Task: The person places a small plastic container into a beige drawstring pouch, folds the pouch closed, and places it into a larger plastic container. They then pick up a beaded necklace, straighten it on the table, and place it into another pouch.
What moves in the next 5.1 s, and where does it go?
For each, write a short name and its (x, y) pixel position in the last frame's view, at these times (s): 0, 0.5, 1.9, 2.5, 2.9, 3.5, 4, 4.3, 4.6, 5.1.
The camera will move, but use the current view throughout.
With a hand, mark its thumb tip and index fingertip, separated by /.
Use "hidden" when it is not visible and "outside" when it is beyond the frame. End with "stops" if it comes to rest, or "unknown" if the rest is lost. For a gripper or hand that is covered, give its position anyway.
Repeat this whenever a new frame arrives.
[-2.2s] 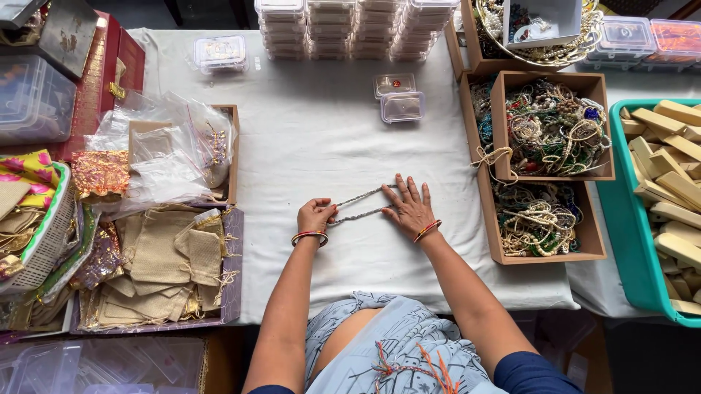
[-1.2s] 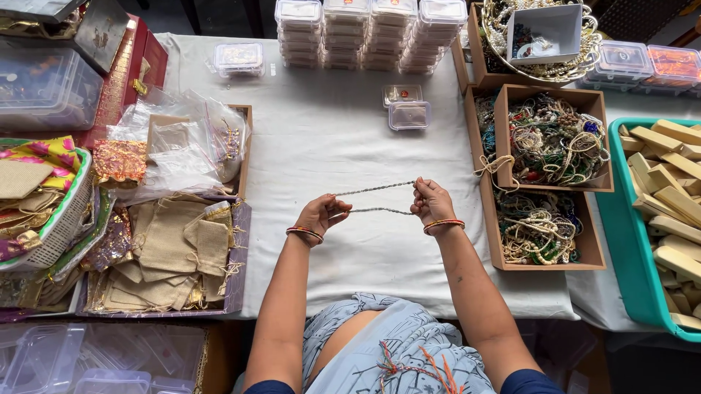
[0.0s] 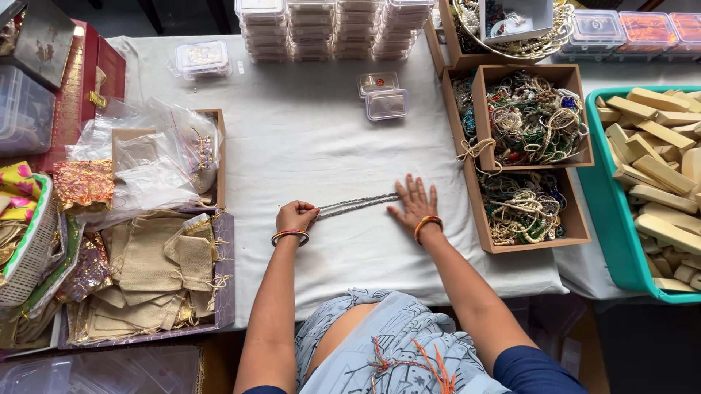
left hand: (319, 210)/(314, 209) (349, 191)/(345, 193) (340, 184)/(349, 184) (343, 182)/(357, 192) (353, 213)/(345, 198) (346, 191)/(349, 199) (360, 196)/(361, 205) (355, 193)/(348, 195) (357, 196)/(359, 201) (372, 225)/(359, 219)
right hand: (386, 210)/(394, 184) (364, 190)/(361, 186) (355, 199)/(352, 186) (359, 201)/(363, 197) (356, 208)/(355, 206) (365, 194)/(366, 193) (365, 197)/(352, 188) (364, 197)/(359, 184) (367, 194)/(360, 188) (366, 196)/(358, 194)

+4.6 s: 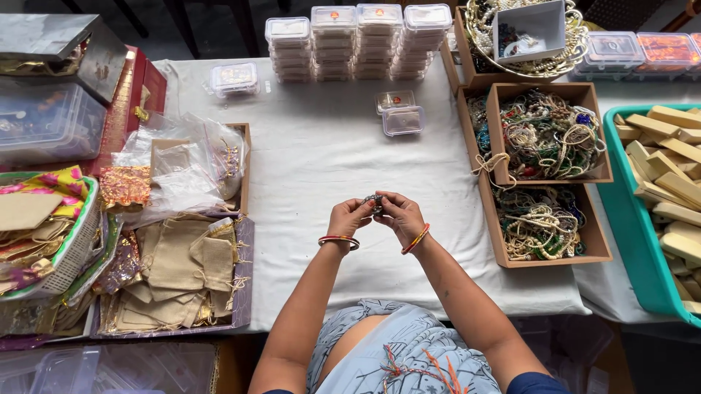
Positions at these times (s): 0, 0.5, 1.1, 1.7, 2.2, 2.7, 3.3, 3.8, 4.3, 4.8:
dark beaded necklace: (373, 204) (367, 208) (385, 220) (363, 216) (372, 224) (368, 226) (370, 232) (376, 231) (378, 220) (381, 207)
small clear plastic bag: hidden hidden (179, 183) (343, 203) (355, 209) (357, 214) (357, 202) (370, 227) (370, 229) (355, 222)
left hand: (372, 200)/(374, 206) (386, 229)/(373, 223) (193, 191)/(194, 187) (343, 209)/(341, 206) (362, 216)/(350, 207) (357, 213)/(346, 201) (358, 214)/(351, 198) (369, 265)/(378, 197) (385, 256)/(370, 213) (377, 231)/(352, 209)
right hand: (382, 199)/(374, 194) (380, 202)/(373, 201) (389, 214)/(382, 208) (366, 197)/(359, 202) (363, 210)/(359, 205) (365, 212)/(360, 211) (363, 213)/(358, 215) (371, 215)/(367, 221) (366, 225)/(367, 223) (382, 198)/(378, 193)

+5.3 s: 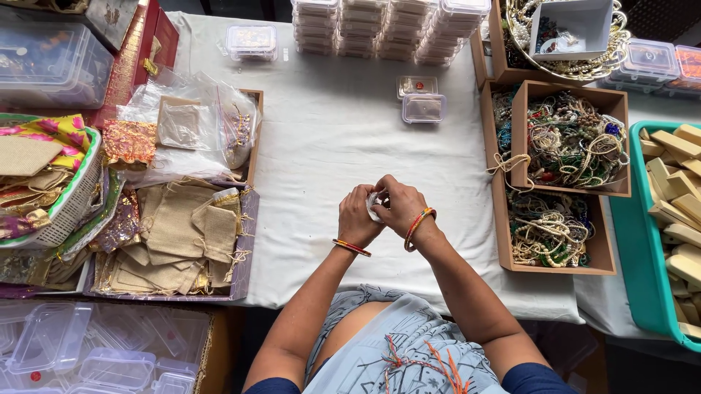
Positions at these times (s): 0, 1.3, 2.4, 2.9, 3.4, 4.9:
dark beaded necklace: (382, 201) hidden hidden (422, 204) (420, 201) (407, 216)
small clear plastic bag: (376, 206) (410, 185) (406, 207) (418, 206) (420, 202) (406, 217)
beige drawstring pouch: (221, 234) (221, 234) (352, 208) (356, 209) (356, 206) (361, 198)
sheer gold pouch: hidden (225, 200) (343, 184) (231, 150) (128, 257) (128, 257)
left hand: (392, 211)/(376, 192) (325, 198)/(312, 177) (338, 186)/(327, 173) (287, 163)/(238, 160) (355, 227)/(351, 223) (361, 216)/(363, 215)
right hand: (375, 205)/(381, 192) (419, 189)/(421, 171) (407, 212)/(404, 202) (397, 229)/(396, 220) (413, 219)/(413, 210) (410, 223)/(417, 209)

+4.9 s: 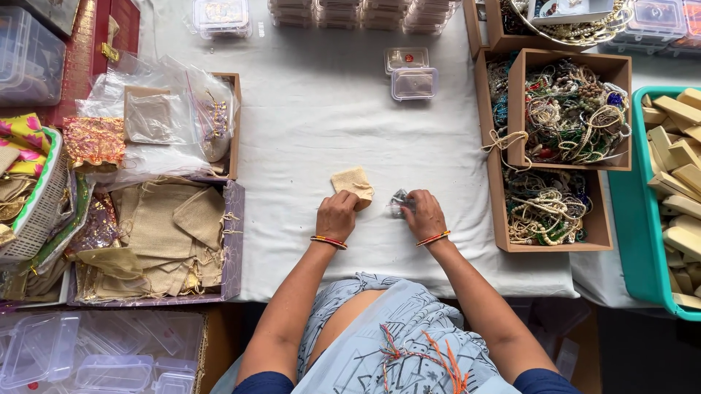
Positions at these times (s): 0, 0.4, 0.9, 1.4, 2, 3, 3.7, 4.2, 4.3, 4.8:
dark beaded necklace: (401, 201) (380, 197) (387, 200) hidden hidden hidden hidden hidden hidden hidden
small clear plastic bag: (400, 202) (377, 199) (382, 201) (386, 198) (376, 207) (380, 208) (381, 204) hidden hidden hidden
beige drawstring pouch: (353, 185) (354, 184) (356, 185) (357, 185) (360, 185) (370, 180) (370, 182) (362, 187) (364, 186) (381, 180)
left hand: (353, 205)/(355, 204) (363, 207)/(364, 198) (377, 219)/(367, 208) (373, 218)/(365, 206) (367, 207)/(365, 204) (367, 202)/(365, 197) (374, 204)/(370, 193) (355, 187)/(320, 175) (363, 188)/(335, 171) (373, 201)/(365, 181)
right hand: (404, 208)/(411, 193) (381, 202)/(384, 190) (384, 202)/(385, 188) (386, 208)/(389, 208) (382, 208)/(383, 201) (387, 198)/(395, 204) (385, 195)/(387, 187) (372, 207)/(379, 195) (373, 205)/(380, 196) (378, 196)/(388, 185)

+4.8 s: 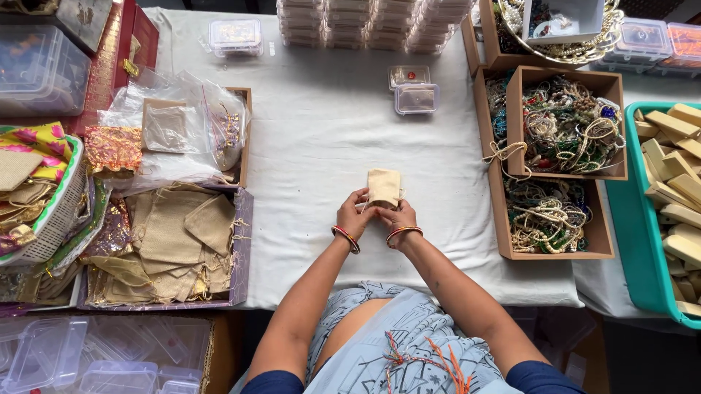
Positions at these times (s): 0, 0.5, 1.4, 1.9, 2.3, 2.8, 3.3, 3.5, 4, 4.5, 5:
beige drawstring pouch: (383, 188) (383, 188) (385, 192) (386, 199) (387, 194) (385, 198) (386, 191) (384, 192) (381, 196) (378, 201) (380, 207)
left hand: (376, 208)/(368, 189) (373, 201)/(375, 193) (374, 211)/(371, 208) (359, 217)/(357, 217) (378, 200)/(377, 197) (384, 208)/(380, 206) (375, 208)/(383, 195) (368, 217)/(383, 191) (380, 200)/(373, 179) (367, 219)/(366, 211) (377, 211)/(372, 208)
right hand: (381, 203)/(390, 193) (378, 214)/(402, 185) (389, 203)/(388, 200) (407, 211)/(410, 199) (375, 222)/(377, 216) (397, 202)/(403, 201) (381, 210)/(383, 204) (384, 220)/(380, 203) (384, 202)/(385, 201) (379, 218)/(379, 211) (385, 212)/(383, 209)

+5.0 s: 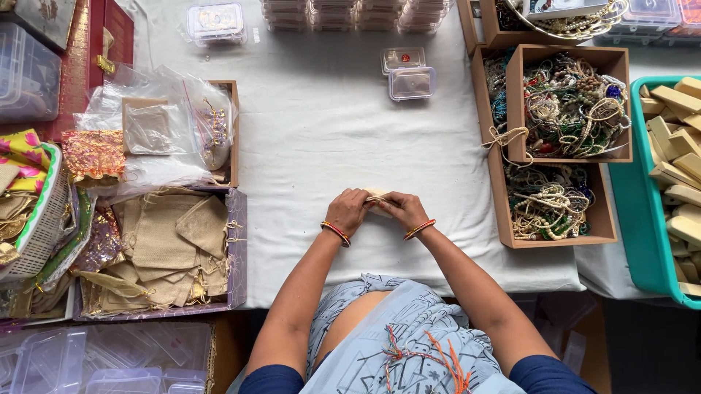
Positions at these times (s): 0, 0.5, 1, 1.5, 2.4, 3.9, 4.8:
clear hinged plastic container: hidden hidden hidden hidden hidden (44, 358) (363, 189)
left hand: (373, 203)/(367, 199) (374, 201)/(366, 189) (370, 198)/(366, 190) (369, 194)/(365, 191) (371, 207)/(370, 198) (32, 392)/(14, 377) (368, 210)/(356, 187)

